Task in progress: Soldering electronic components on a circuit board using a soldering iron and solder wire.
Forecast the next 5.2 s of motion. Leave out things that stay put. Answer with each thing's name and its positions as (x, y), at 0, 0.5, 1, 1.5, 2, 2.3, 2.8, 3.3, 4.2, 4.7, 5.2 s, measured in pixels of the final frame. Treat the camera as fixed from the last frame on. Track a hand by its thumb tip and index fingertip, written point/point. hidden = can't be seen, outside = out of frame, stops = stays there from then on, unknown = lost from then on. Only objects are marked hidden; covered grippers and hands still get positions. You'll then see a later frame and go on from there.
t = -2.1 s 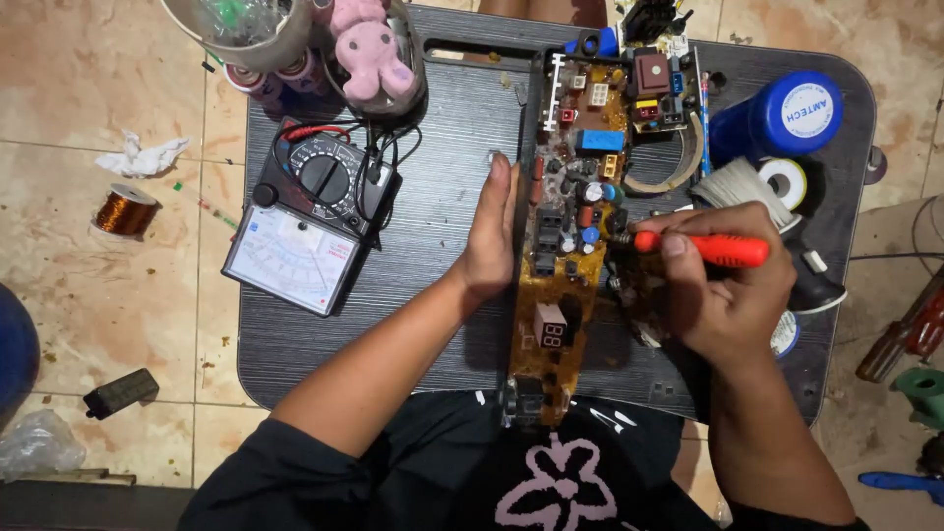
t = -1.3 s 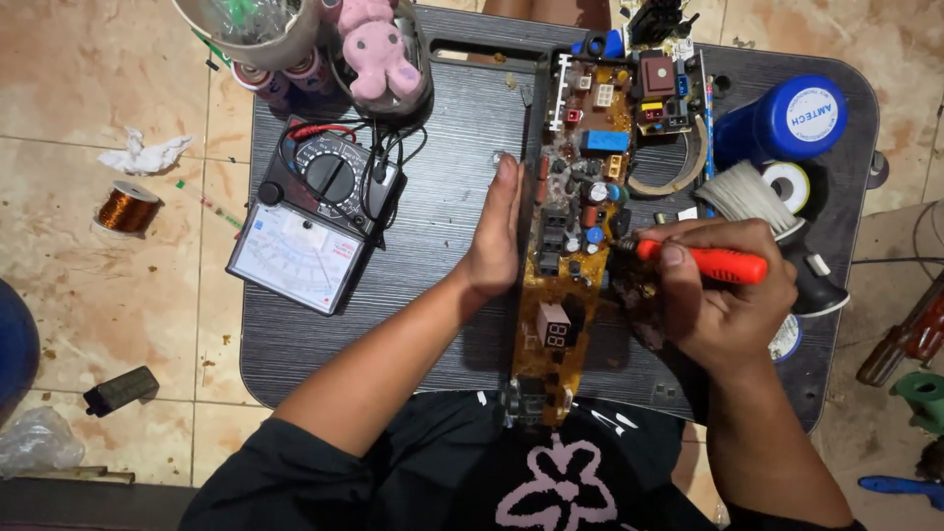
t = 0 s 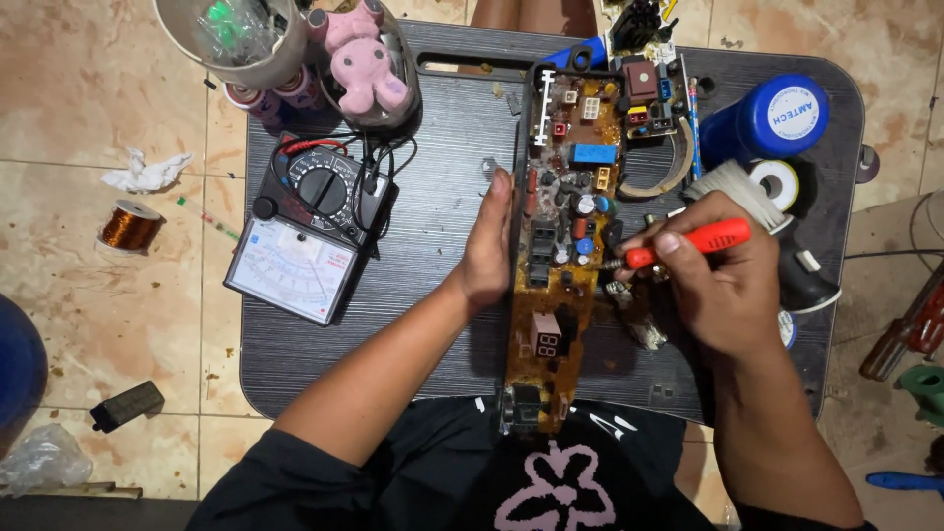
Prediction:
long yellow circuit board in black housing: (562, 249) (560, 246) (561, 247) (558, 245) (562, 247) (578, 253) (563, 251) (492, 199) (558, 243) (542, 244) (529, 303)
red-handled screwdriver: (676, 246) (677, 265) (680, 254) (650, 278) (704, 251) (732, 243) (697, 251) (669, 253) (683, 258) (746, 244) (779, 251)
left hand: (501, 181)/(549, 189) (494, 176)/(552, 178) (495, 177)/(558, 168) (474, 176)/(523, 169) (488, 176)/(560, 163) (518, 213)/(582, 175) (505, 190)/(551, 191) (411, 146)/(453, 157) (498, 183)/(561, 159) (505, 151)/(582, 188) (522, 213)/(530, 263)
right hand: (658, 237)/(658, 244) (659, 259)/(669, 259) (669, 242)/(671, 246) (616, 271)/(626, 281) (709, 253)/(702, 235) (753, 251)/(725, 228) (698, 262)/(699, 235) (662, 257)/(675, 235) (680, 266)/(734, 251) (752, 248)/(819, 224) (781, 261)/(862, 225)

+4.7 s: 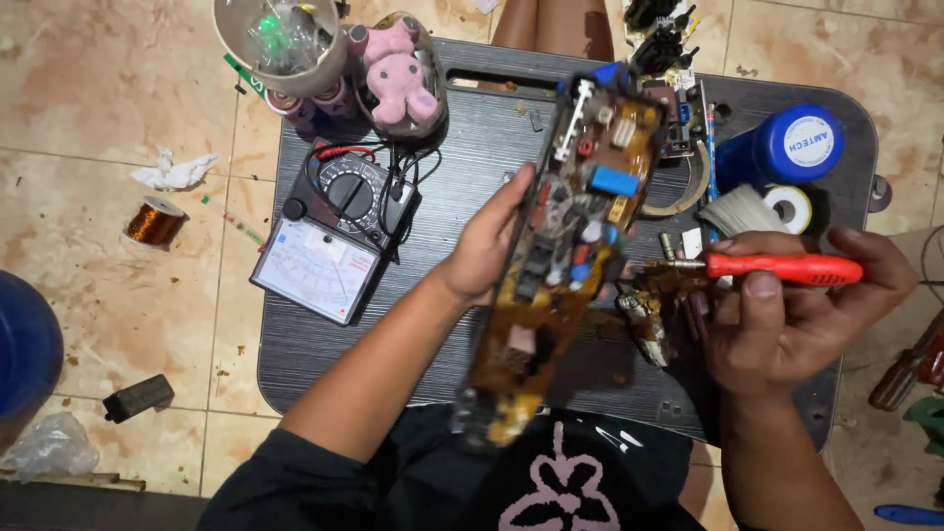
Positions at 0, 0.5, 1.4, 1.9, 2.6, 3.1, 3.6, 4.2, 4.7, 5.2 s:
long yellow circuit board in black housing: (561, 258) (544, 315) (553, 315) (547, 317) (548, 317) (538, 318) stops
red-handled screwdriver: (760, 267) (792, 275) (734, 261) (700, 281) (713, 256) (695, 257) (687, 256) (685, 252) (691, 249) (730, 264)
left hand: (530, 168)/(602, 206) (542, 228)/(547, 277) (540, 225)/(618, 239) (548, 234)/(616, 226) (546, 245)/(615, 231) (548, 245)/(610, 222) (549, 249)/(590, 263) (548, 250)/(599, 250) (553, 255)/(600, 257) (540, 243)/(610, 241)
right hand: (766, 271)/(830, 251) (793, 284)/(871, 254) (729, 265)/(792, 249) (691, 283)/(722, 282) (714, 254)/(765, 247) (694, 254)/(743, 248) (683, 253)/(735, 249) (684, 245)/(733, 249) (696, 243)/(731, 239) (727, 258)/(784, 256)

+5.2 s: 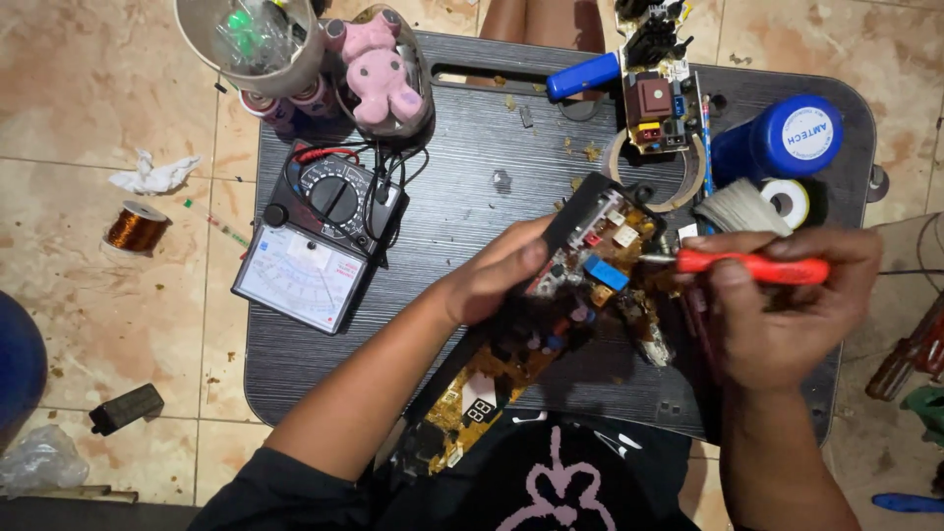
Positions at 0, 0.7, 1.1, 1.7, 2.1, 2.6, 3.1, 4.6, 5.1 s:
red-handled screwdriver: (733, 265) (708, 282) (694, 285) (682, 284) (670, 285) (662, 278) stops
left hand: (534, 248)/(607, 242) (531, 235)/(600, 225) (528, 234)/(593, 175) (520, 229)/(588, 175) (530, 232)/(581, 179) (544, 227)/(550, 182) (552, 227)/(561, 181) (569, 252)/(605, 206) (557, 247)/(598, 204)
right hand: (730, 259)/(789, 256) (680, 282)/(692, 266) (671, 291)/(680, 258) (658, 284)/(666, 260) (642, 282)/(657, 270) (630, 266)/(645, 257) (634, 263)/(642, 253) (669, 266)/(662, 259) (681, 263)/(671, 256)

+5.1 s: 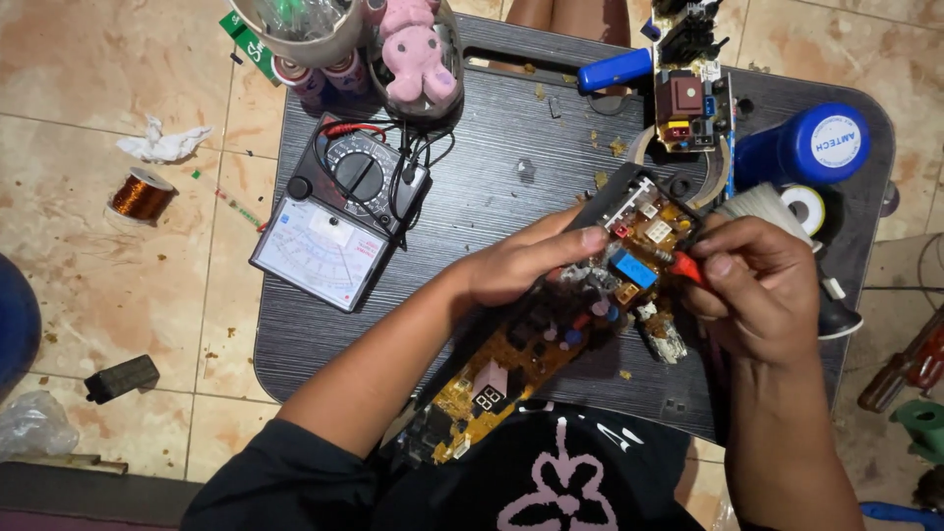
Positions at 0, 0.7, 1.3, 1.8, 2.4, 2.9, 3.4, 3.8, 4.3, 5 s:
long yellow circuit board in black housing: (553, 317) (582, 317) (582, 316) (572, 322) (565, 324) (554, 317) (557, 311) (556, 310) (570, 310) (567, 310)
red-handled screwdriver: (692, 270) (758, 292) (746, 297) (728, 294) (707, 284) (703, 282) (716, 277) (764, 284) (720, 285) (692, 273)
left hand: (593, 235)/(629, 198) (607, 243)/(660, 202) (603, 243)/(653, 192) (609, 257)/(653, 221) (611, 263)/(650, 215) (588, 239)/(620, 238) (596, 239)/(637, 216) (602, 237)/(623, 229) (602, 237)/(645, 232) (606, 217)/(643, 219)
right hand: (712, 261)/(702, 253) (736, 295)/(740, 253) (715, 314)/(710, 282) (703, 311)/(703, 283) (674, 292)/(683, 273) (670, 271)/(683, 256) (692, 261)/(702, 252) (747, 268)/(765, 260) (701, 293)/(700, 268) (669, 260)/(664, 262)

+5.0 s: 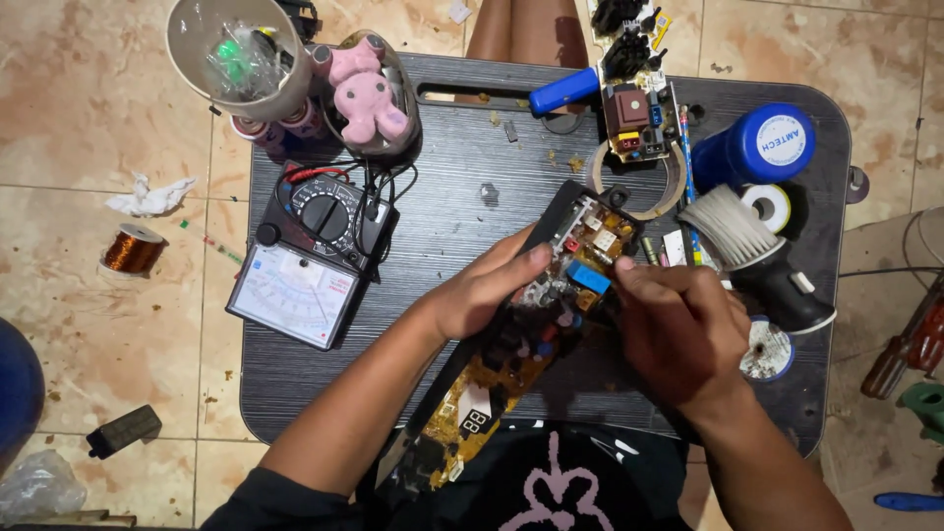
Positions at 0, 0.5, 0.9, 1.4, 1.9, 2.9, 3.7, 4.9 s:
red-handled screwdriver: (646, 286) (645, 285) (701, 292) (668, 289) (661, 295) (641, 287) (650, 285) (661, 285)
left hand: (549, 242)/(593, 238) (542, 245)/(581, 240) (548, 246)/(566, 264) (542, 237)/(580, 206) (552, 238)/(595, 242) (555, 235)/(591, 241) (554, 236)/(592, 239) (545, 233)/(575, 205)
right hand: (623, 275)/(618, 278) (619, 277)/(620, 270) (690, 290)/(712, 273) (647, 289)/(646, 260) (624, 291)/(628, 265) (622, 282)/(616, 265) (636, 276)/(634, 266) (650, 289)/(638, 261)

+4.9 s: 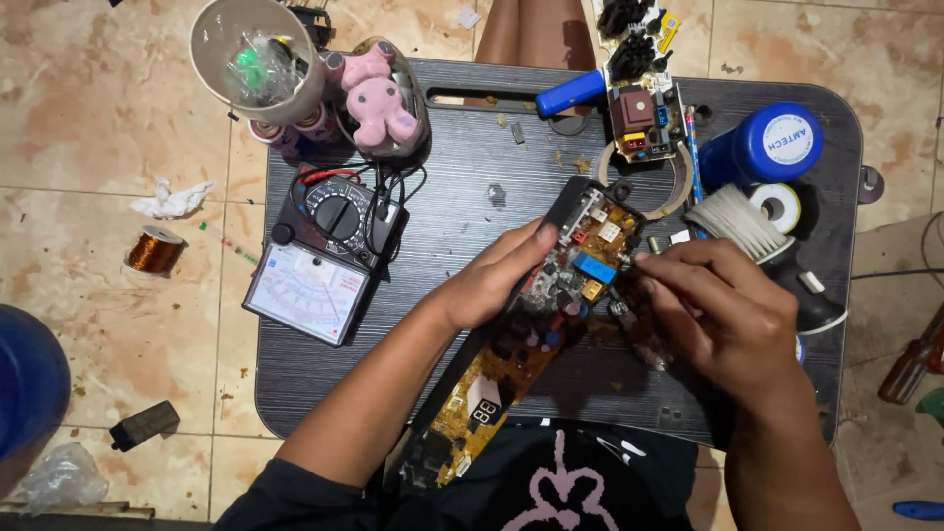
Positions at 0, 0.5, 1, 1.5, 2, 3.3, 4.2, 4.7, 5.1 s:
red-handled screwdriver: (665, 282) (663, 279) (665, 289) (654, 264) (653, 254) (694, 288) (669, 278) (650, 269) (636, 271)
left hand: (550, 231)/(581, 204) (557, 234)/(593, 217) (559, 242)/(585, 216) (560, 238)/(600, 228) (564, 243)/(598, 255) (566, 249)/(599, 257) (566, 244)/(603, 227) (570, 249)/(600, 260) (569, 253)/(604, 251)
right hand: (654, 286)/(643, 258) (640, 280)/(634, 256) (649, 300)/(627, 262) (656, 274)/(650, 250) (647, 258)/(639, 241) (694, 306)/(695, 275) (669, 285)/(663, 258) (660, 288)/(642, 246) (639, 284)/(626, 248)

